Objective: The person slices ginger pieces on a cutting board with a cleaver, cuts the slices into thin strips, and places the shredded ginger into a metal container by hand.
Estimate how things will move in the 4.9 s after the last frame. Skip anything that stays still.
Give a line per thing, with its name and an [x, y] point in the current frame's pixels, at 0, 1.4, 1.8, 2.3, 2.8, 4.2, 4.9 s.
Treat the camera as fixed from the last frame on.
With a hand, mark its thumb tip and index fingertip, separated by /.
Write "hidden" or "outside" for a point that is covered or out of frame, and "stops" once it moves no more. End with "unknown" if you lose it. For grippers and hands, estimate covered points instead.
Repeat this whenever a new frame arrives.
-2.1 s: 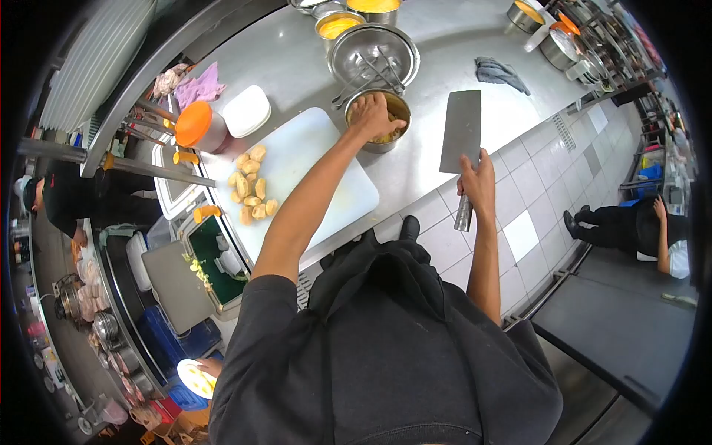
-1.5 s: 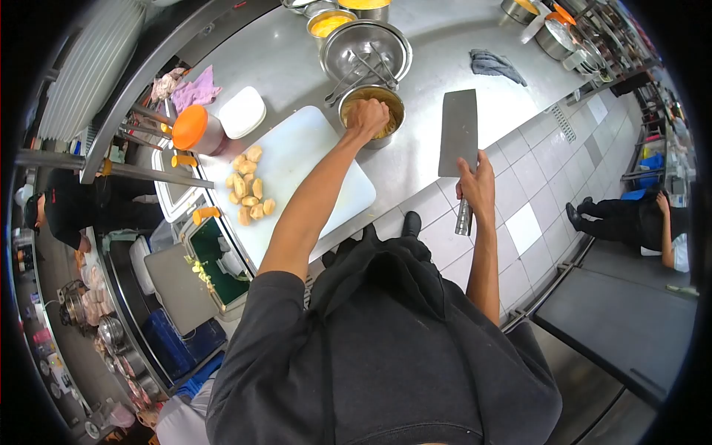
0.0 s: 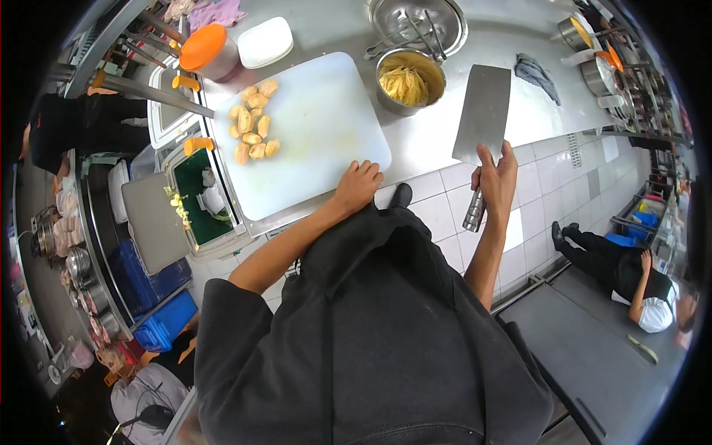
steel cleaver: [483, 120] [356, 125] [353, 120] [351, 120] [357, 127] [362, 151] [359, 154]
peeled ginger piece: [256, 116] [246, 127] [323, 144] [342, 154] stops
left hand: [379, 179]/[377, 176] [253, 118]/[237, 111] [315, 134]/[316, 128] [341, 149]/[337, 141] [342, 154]/[342, 150] [343, 153]/[340, 146] [344, 153]/[345, 144]
right hand: [480, 141]/[483, 140] [376, 145]/[378, 133] [377, 147]/[379, 136] [376, 149]/[375, 135] [376, 158]/[381, 143] [389, 189]/[389, 176] [385, 189]/[387, 180]

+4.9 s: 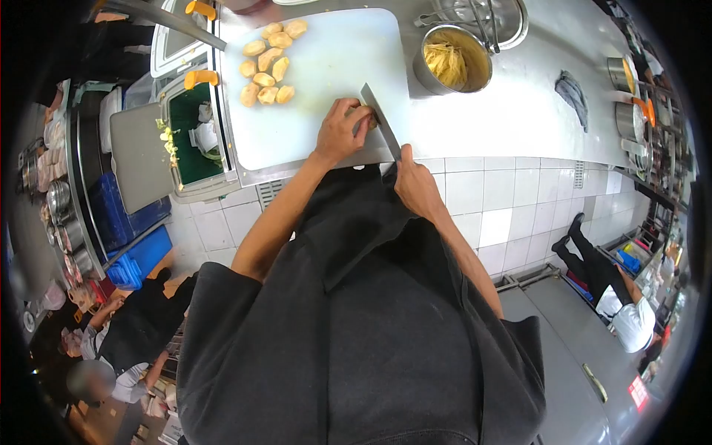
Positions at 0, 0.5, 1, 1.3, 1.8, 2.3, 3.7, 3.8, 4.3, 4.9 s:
right hand: [401, 166]/[405, 157] [396, 158]/[402, 151] [402, 162]/[404, 153] [403, 168]/[404, 156] [406, 174]/[408, 163] [393, 159]/[393, 149] [373, 109]/[379, 116] [372, 103]/[380, 110] stops

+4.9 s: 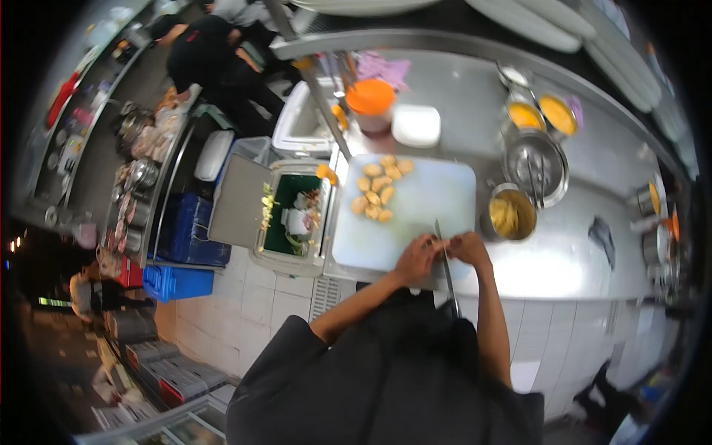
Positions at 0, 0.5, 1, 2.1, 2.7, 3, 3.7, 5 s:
right hand: [445, 242]/[450, 246] [453, 248]/[455, 243] [446, 294]/[455, 278] [457, 302]/[460, 288] [451, 293]/[454, 282] [456, 301]/[458, 290] [449, 294]/[453, 283] [448, 246]/[453, 248]

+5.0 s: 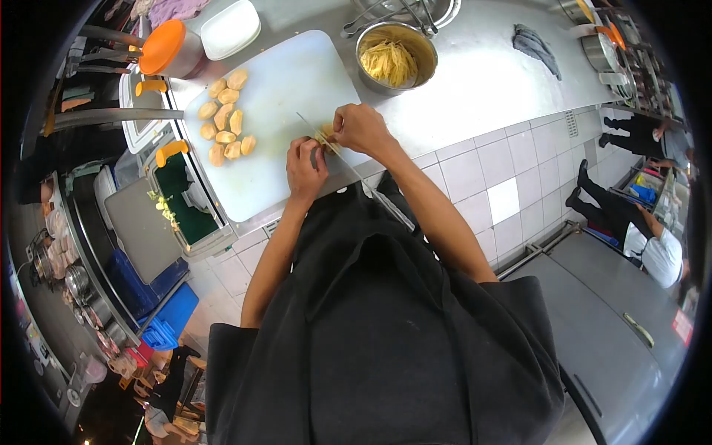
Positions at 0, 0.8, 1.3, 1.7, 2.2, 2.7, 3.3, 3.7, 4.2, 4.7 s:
right hand: [332, 133]/[341, 132] [328, 130]/[333, 126] [341, 139]/[349, 138] [359, 184]/[364, 172] [369, 189]/[375, 181] [371, 193]/[376, 185] [377, 195]/[375, 183] [367, 185]/[365, 171] [365, 187]/[363, 173] [378, 200]/[376, 186]

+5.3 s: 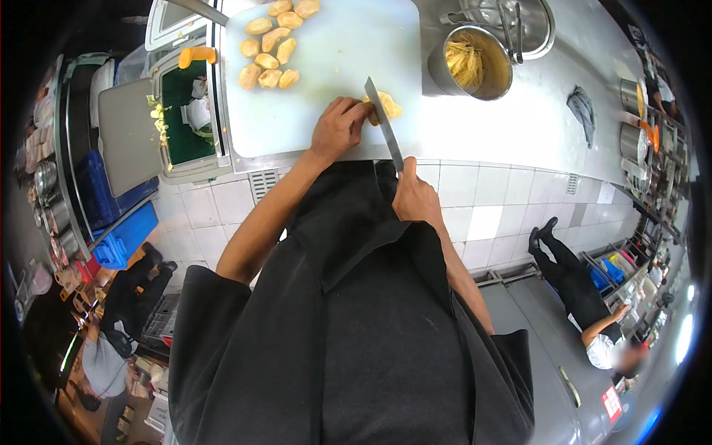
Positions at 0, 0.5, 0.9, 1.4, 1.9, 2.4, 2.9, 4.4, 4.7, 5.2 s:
right hand: [403, 183]/[407, 170] [406, 182]/[410, 170] [406, 185]/[410, 173] [397, 166]/[400, 154] [407, 184]/[410, 172] [398, 168]/[401, 157] [394, 159]/[403, 156] [402, 174]/[405, 162] [406, 186]/[408, 172] [395, 168]/[398, 155]

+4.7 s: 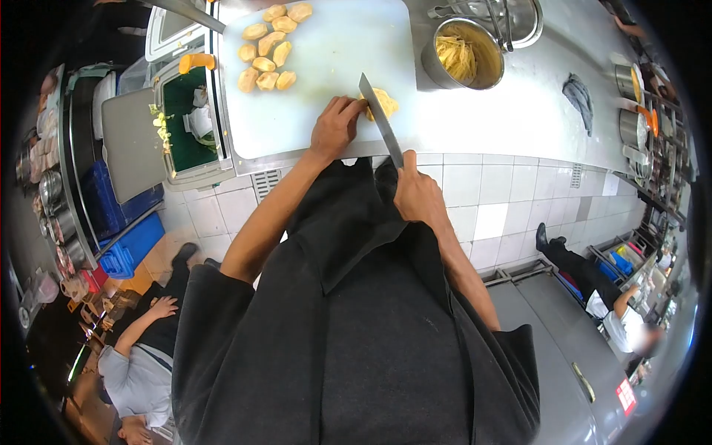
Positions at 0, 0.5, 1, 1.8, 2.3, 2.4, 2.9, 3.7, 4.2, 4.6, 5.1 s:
steel cleaver: [382, 120] [372, 107] [374, 118] [372, 123] [372, 122] [371, 121] stops
right hand: [405, 178]/[406, 164] [394, 161]/[396, 148] [388, 143]/[397, 140] [394, 124]/[396, 106] [387, 120]/[383, 115] [390, 116]/[388, 110] [384, 112]/[387, 112] [375, 101]/[393, 92] [376, 95]/[385, 87] [374, 98]/[383, 88] [392, 132]/[406, 124]

